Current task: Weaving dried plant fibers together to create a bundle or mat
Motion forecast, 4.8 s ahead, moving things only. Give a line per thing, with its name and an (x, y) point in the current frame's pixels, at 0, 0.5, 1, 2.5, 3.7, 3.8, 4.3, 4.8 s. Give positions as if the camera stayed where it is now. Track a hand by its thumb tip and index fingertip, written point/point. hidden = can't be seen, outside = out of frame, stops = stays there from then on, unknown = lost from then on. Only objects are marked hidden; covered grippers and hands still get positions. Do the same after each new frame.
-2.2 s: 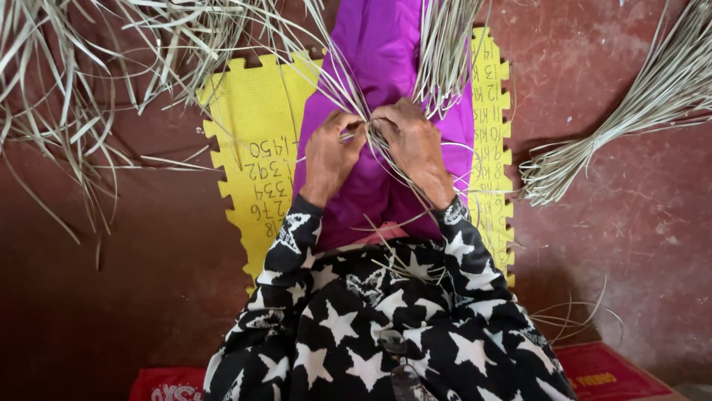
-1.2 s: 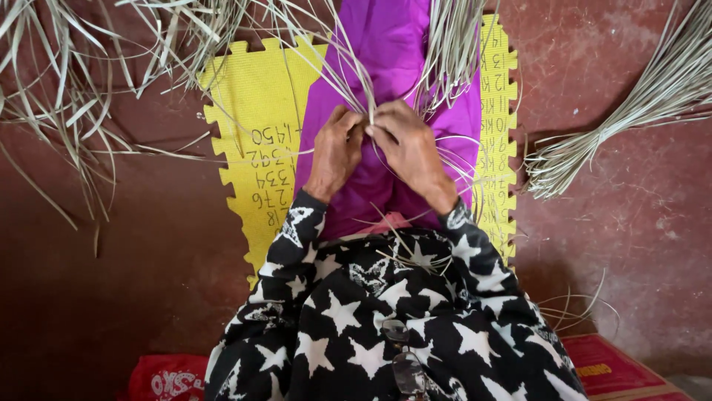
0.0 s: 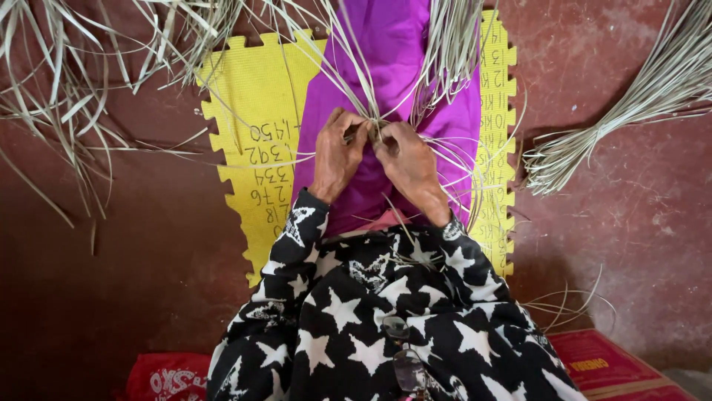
right hand: (374, 146)/(379, 139) (377, 138)/(383, 135) (372, 138)/(375, 133) (372, 130)/(368, 120) (382, 142)/(388, 143) (380, 147)/(382, 143) (380, 136)/(384, 130) (383, 132)/(386, 128)

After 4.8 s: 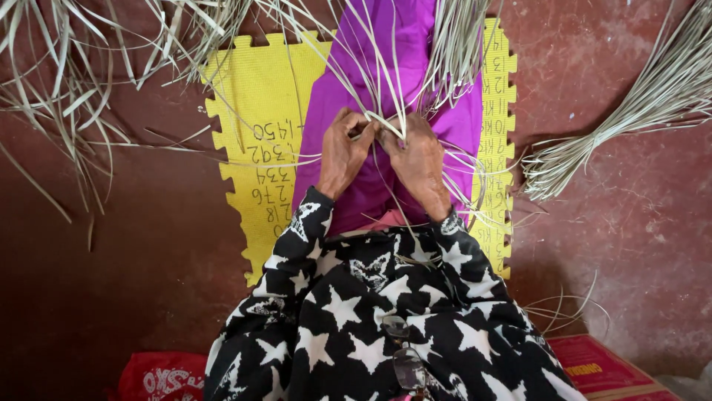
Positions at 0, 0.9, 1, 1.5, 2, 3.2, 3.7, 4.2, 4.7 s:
partly woven bunch of dried fibers: (374, 118) (372, 118) (373, 117) (375, 118) (376, 121) (380, 124) (382, 116) stops
left hand: (376, 127)/(374, 130) (380, 131)/(376, 129) (378, 128)/(375, 127) (384, 126)/(373, 129) (381, 132)/(377, 128) outside (380, 131)/(375, 126) (388, 104)/(385, 100) (358, 2)/outside
right hand: (386, 133)/(389, 130) (388, 123)/(394, 119) (392, 121)/(394, 121) (402, 153)/(438, 123) (389, 145)/(388, 120) (383, 137)/(388, 139) (383, 140)/(382, 131) (386, 134)/(388, 122) (390, 126)/(390, 123)

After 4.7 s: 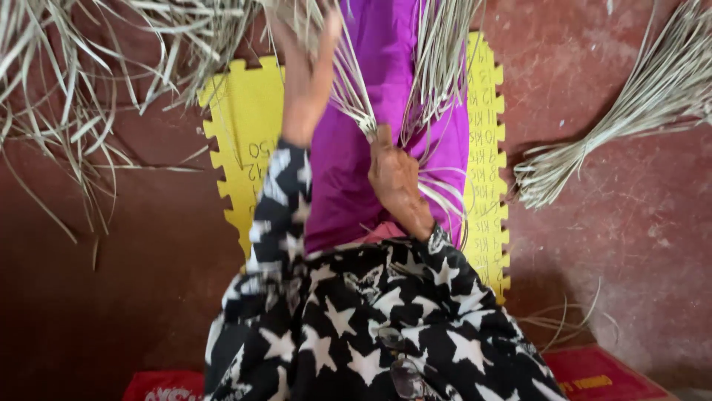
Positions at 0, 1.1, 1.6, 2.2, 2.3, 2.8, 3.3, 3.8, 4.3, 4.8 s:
partly woven bunch of dried fibers: (369, 127) (358, 116) (355, 120) (359, 127) (357, 133) (368, 137) (372, 144) (362, 138) stops
left hand: (331, 25)/outside (357, 115)/(371, 122) (361, 119)/(374, 119) (374, 135)/(375, 129) (370, 135)/(368, 122) (377, 139)/(389, 131) (390, 162)/(396, 156) (398, 169)/(398, 158) (371, 149)/(379, 147) (273, 192)/(255, 175)
right hand: (376, 138)/(377, 135) (519, 63)/(530, 28) (518, 181)/(518, 96) (399, 149)/(406, 140) (402, 152)/(410, 139) (421, 128)/(412, 127) (439, 122)/(432, 118) (447, 134)/(431, 133) (364, 165)/(362, 165) (421, 133)/(420, 125)

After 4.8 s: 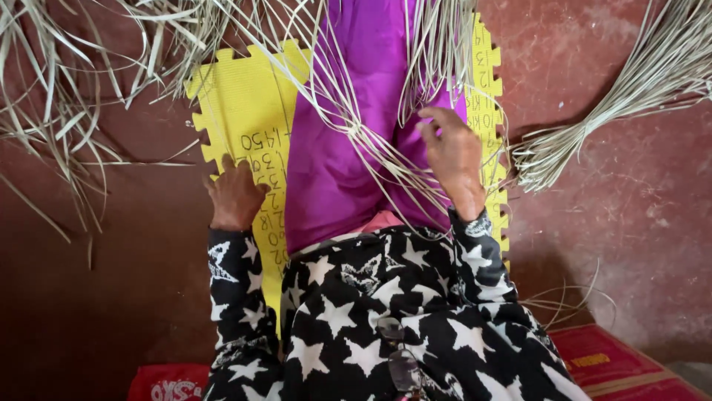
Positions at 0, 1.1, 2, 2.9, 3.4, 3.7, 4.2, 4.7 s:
partly woven bunch of dried fibers: (358, 133) (358, 133) (356, 134) (348, 125) (346, 126) (344, 127) (347, 129) (351, 128)
single dried fiber strand: (408, 61) (398, 88) (388, 88) (386, 74) (383, 76) hidden hidden hidden
left hand: (269, 187)/(249, 171) (393, 134)/(389, 120) (311, 130)/(313, 134) (345, 130)/(349, 132) (340, 136)/(345, 137) (344, 136)/(347, 137) stops
right hand: (419, 123)/(417, 115) (397, 123)/(394, 118) (368, 135)/(366, 132) (356, 127)/(353, 117) (357, 133)/(345, 131) (342, 125)/(340, 132) (350, 130)/(347, 77) (365, 102)/(393, 79)

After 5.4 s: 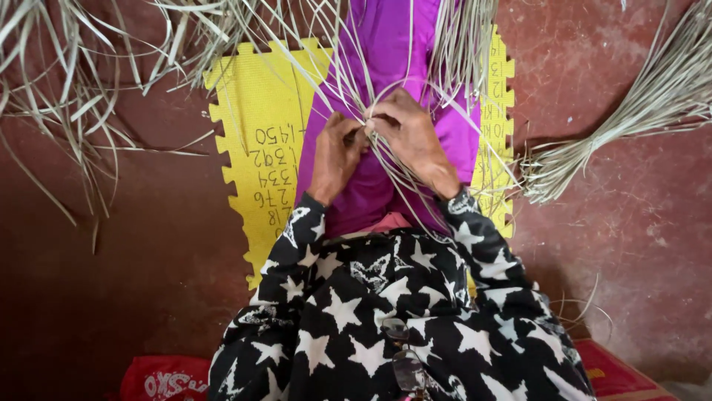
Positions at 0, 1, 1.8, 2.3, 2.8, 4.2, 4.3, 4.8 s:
partly woven bunch of dried fibers: (369, 125) (374, 130) (377, 130) (369, 126) (374, 116) (382, 109) stops
left hand: (367, 134)/(367, 138) (372, 134)/(368, 133) (372, 130)/(367, 133) (371, 129)/(366, 128) (381, 119)/(381, 115) (374, 85)/(377, 83) (370, 87)/(380, 83) (366, 107)/(372, 102)
right hand: (372, 122)/(368, 115) (366, 127)/(367, 118) (376, 152)/(388, 149) (462, 122)/(493, 95) (396, 117)/(380, 148) (388, 125)/(382, 134) stops

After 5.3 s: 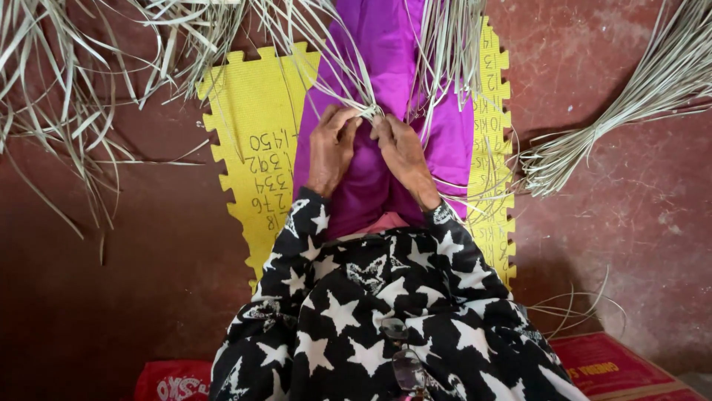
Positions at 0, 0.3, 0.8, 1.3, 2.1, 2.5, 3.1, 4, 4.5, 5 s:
partly woven bunch of dried fibers: (372, 111) (369, 110) (369, 112) (371, 115) (357, 106) (360, 111) (378, 121) stops
left hand: (360, 120)/(364, 112) (356, 112)/(364, 106) (355, 119)/(353, 113) (360, 117)/(359, 116) (361, 125)/(363, 124) (367, 129)/(365, 120) (371, 128)/(371, 126) (363, 127)/(362, 127) stops
right hand: (377, 120)/(370, 136) (375, 125)/(370, 137) (375, 122)/(372, 136) (374, 125)/(375, 137) (348, 111)/(351, 110) (355, 116)/(354, 110) (385, 136)/(380, 132) (376, 135)/(366, 125) (375, 134)/(374, 129) (375, 138)/(372, 139)

